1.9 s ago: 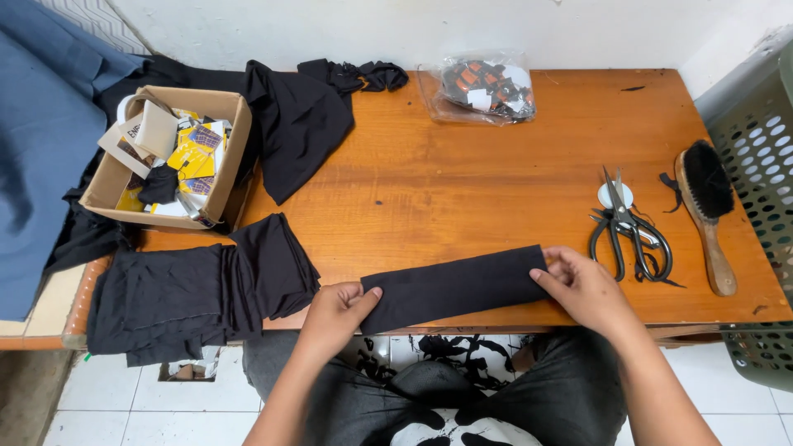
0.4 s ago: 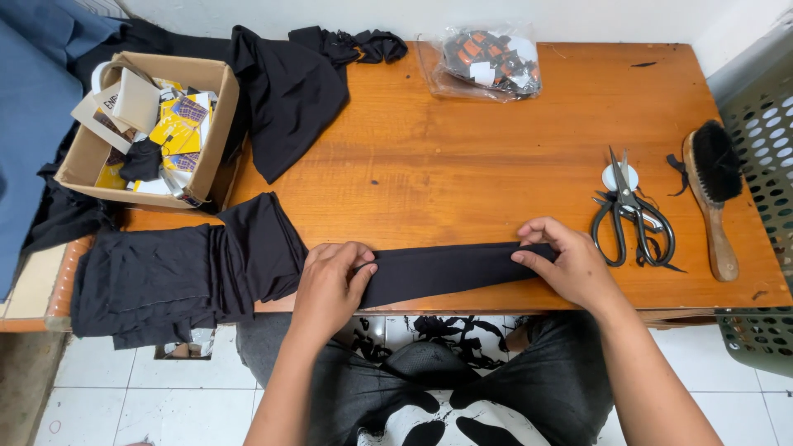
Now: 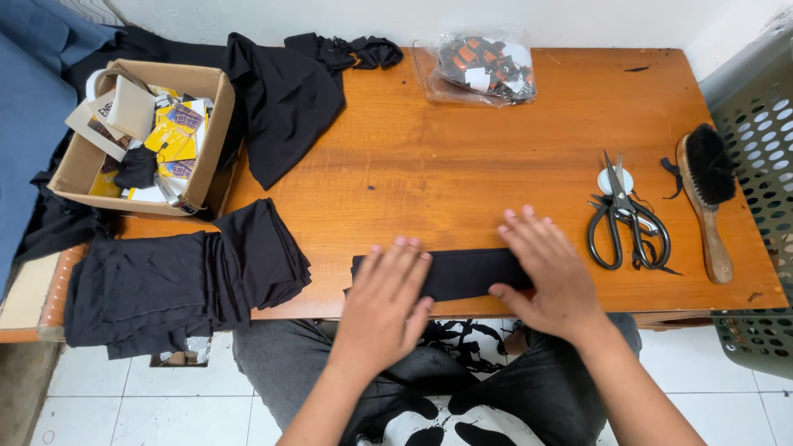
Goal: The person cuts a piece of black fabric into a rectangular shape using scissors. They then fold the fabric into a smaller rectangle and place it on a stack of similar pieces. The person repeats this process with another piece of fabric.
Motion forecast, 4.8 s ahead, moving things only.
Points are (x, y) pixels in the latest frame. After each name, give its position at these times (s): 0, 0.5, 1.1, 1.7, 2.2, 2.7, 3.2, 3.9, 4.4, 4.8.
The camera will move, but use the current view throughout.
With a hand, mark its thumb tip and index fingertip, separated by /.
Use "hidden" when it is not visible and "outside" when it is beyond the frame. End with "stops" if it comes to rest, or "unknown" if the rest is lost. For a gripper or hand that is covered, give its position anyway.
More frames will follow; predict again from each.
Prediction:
folded black fabric piece: (456, 274) (443, 277) (464, 290) (519, 265) (520, 259) (521, 270) (518, 274) (515, 269) (529, 267) (530, 267)
left hand: (433, 300)/(428, 256) (408, 312)/(397, 266) (410, 362)/(423, 331) (498, 277)/(480, 228) (513, 276)/(505, 238) (529, 245)/(535, 227) (537, 236)/(539, 232) (522, 235)/(520, 221) (530, 276)/(534, 239) (553, 323)/(521, 238)
right hand: (492, 288)/(500, 229) (511, 305)/(489, 269) (429, 366)/(442, 336) (532, 256)/(542, 264) (535, 243)/(559, 212) (552, 250)/(560, 231) (530, 251)/(560, 215) (538, 233)/(549, 237) (527, 267)/(523, 230) (572, 258)/(571, 217)

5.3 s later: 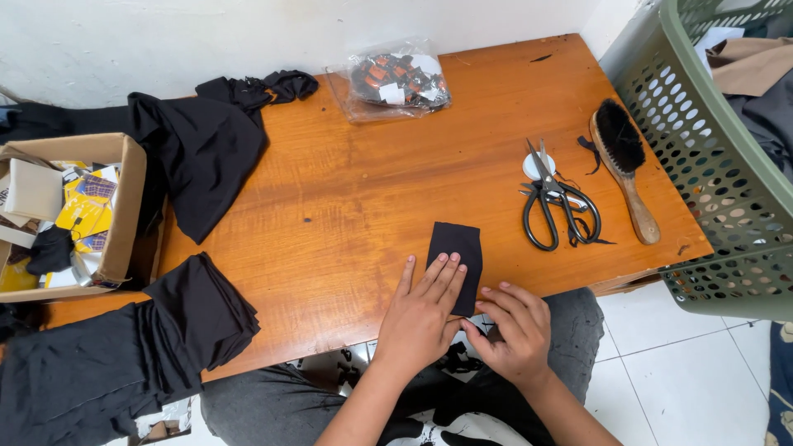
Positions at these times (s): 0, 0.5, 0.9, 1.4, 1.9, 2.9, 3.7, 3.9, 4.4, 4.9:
folded black fabric piece: (455, 265) (456, 265) (456, 267) (456, 264) (454, 265) (455, 260) (450, 298) (407, 376) (202, 303) (209, 305)
left hand: (466, 317)/(464, 267) (455, 316)/(465, 267) (472, 315)/(461, 263) (480, 321)/(468, 264) (480, 320)/(466, 265) (478, 319)/(481, 281) (453, 348)/(455, 335) (369, 366)/(373, 360) (92, 294)/(81, 272) (254, 363)/(208, 319)
right hand: (463, 316)/(477, 304) (458, 318)/(466, 308) (471, 316)/(482, 323) (479, 302)/(479, 286) (471, 254)/(472, 250) (487, 219)/(486, 203) (456, 343)/(448, 304) (425, 367)/(420, 348) (221, 325)/(226, 286) (277, 364)/(264, 326)

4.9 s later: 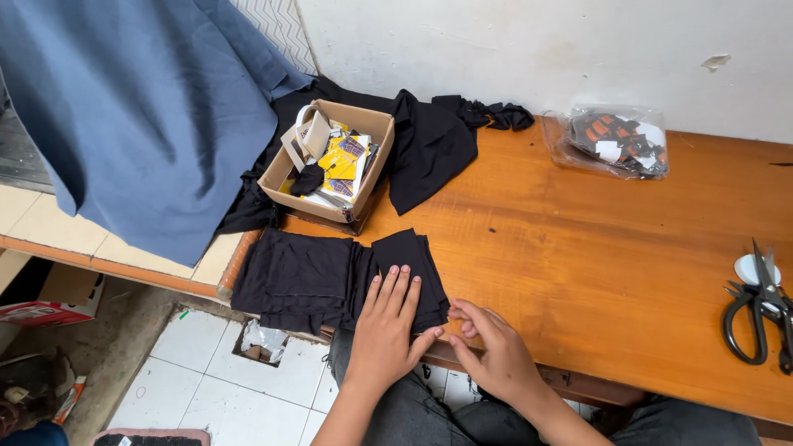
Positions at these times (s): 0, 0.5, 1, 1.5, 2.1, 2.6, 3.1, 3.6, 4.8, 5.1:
folded black fabric piece: (404, 268) (407, 274) (408, 247) stops
wide black fabric piece: (431, 149) (431, 149) (431, 149) (431, 149) (431, 149) (431, 149) (438, 139) (490, 173) (561, 178) (574, 185)
left hand: (442, 328)/(420, 277) (470, 287)/(453, 245) (467, 284)/(464, 245) (516, 271)/(493, 250) (508, 274)/(492, 257) (495, 211)/(475, 189) (468, 165)/(470, 165) (564, 199)/(566, 197) (497, 135)/(505, 138) (488, 124)/(492, 125)
right hand: (452, 339)/(451, 303) (617, 350)/(655, 300) (613, 304)/(624, 266) (606, 254)/(602, 214) (604, 259)/(607, 214) (609, 262)/(627, 223) (574, 232)/(575, 205) (570, 210)/(567, 175) (642, 175)/(635, 170) (692, 187)/(684, 175)

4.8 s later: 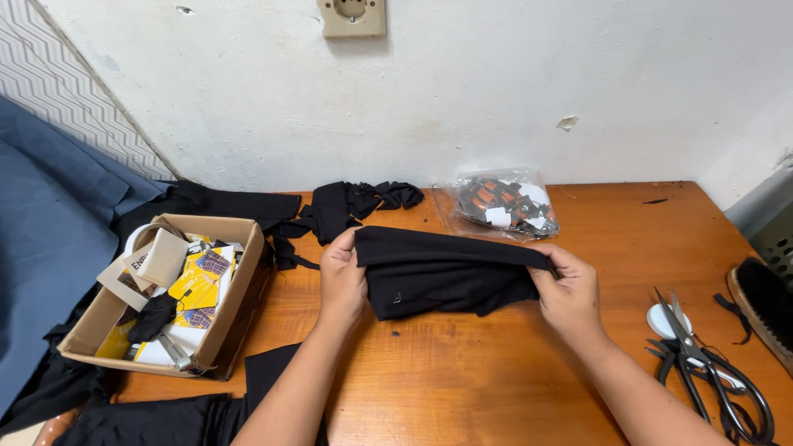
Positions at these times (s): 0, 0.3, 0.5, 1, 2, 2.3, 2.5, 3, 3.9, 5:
wide black fabric piece: (446, 273) (457, 284) (437, 318) (417, 347) (460, 344) (462, 355) (464, 354) (468, 338) (459, 330) (471, 351)
left hand: (369, 233)/(378, 235) (348, 228)/(353, 229) (352, 222)/(355, 235) (389, 296)/(391, 265) (382, 330)/(394, 260) (393, 290)/(389, 276) (393, 273)/(387, 255) (380, 249)/(372, 244) (370, 242)/(368, 219) (410, 359)/(422, 285)
right hand: (529, 255)/(520, 250) (579, 263)/(567, 250) (530, 252)/(518, 250) (454, 340)/(444, 289) (520, 322)/(512, 286) (523, 316)/(514, 272) (522, 278)/(522, 260) (544, 246)/(553, 224) (538, 246)/(551, 219) (540, 361)/(525, 315)

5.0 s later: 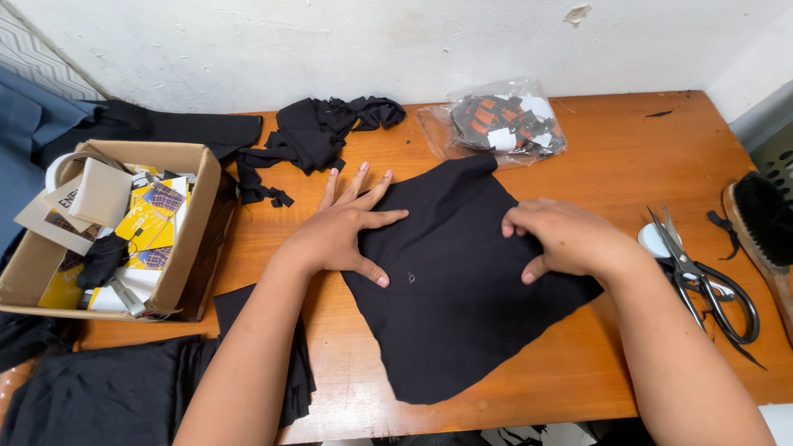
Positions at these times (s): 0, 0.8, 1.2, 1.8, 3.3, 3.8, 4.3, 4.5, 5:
wide black fabric piece: (458, 279) (430, 239) (426, 232) (423, 233) (438, 360) (446, 331) (455, 323) stops
left hand: (394, 290)/(404, 212) (393, 254)/(375, 188) (402, 322)/(415, 209) (425, 321)/(434, 217) (518, 402)/(511, 327) (545, 312)/(539, 276) (553, 302)/(538, 202) (552, 291)/(512, 188) (558, 283)/(540, 233)
right hand: (529, 284)/(516, 239) (538, 205)/(543, 190) (530, 299)/(520, 246) (522, 311)/(516, 259) outside (574, 416)/(567, 440) (593, 444)/(637, 420) (550, 437)/(569, 372) (566, 434)/(586, 379)

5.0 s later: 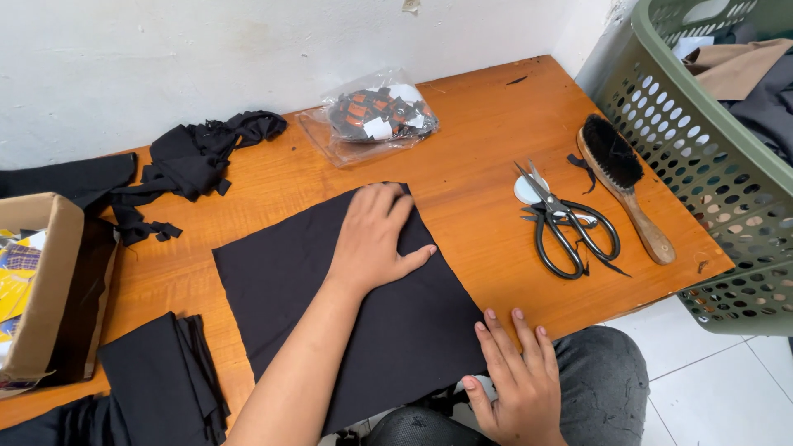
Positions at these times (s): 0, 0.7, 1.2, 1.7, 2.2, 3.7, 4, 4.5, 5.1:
large black-handled scissors: (556, 212) (556, 212) (556, 212) (559, 213) (560, 213) (458, 255) stops
left hand: (436, 245)/(413, 204) (440, 262)/(431, 201) (437, 247)/(415, 179) (440, 257)/(407, 188) (449, 264)/(405, 186) (446, 277)/(402, 186) stops
right hand: (465, 378)/(477, 324) (486, 394)/(478, 353) (490, 383)/(482, 351) (554, 254)/(558, 232) (557, 253)/(576, 209) (453, 277)/(465, 245) stops

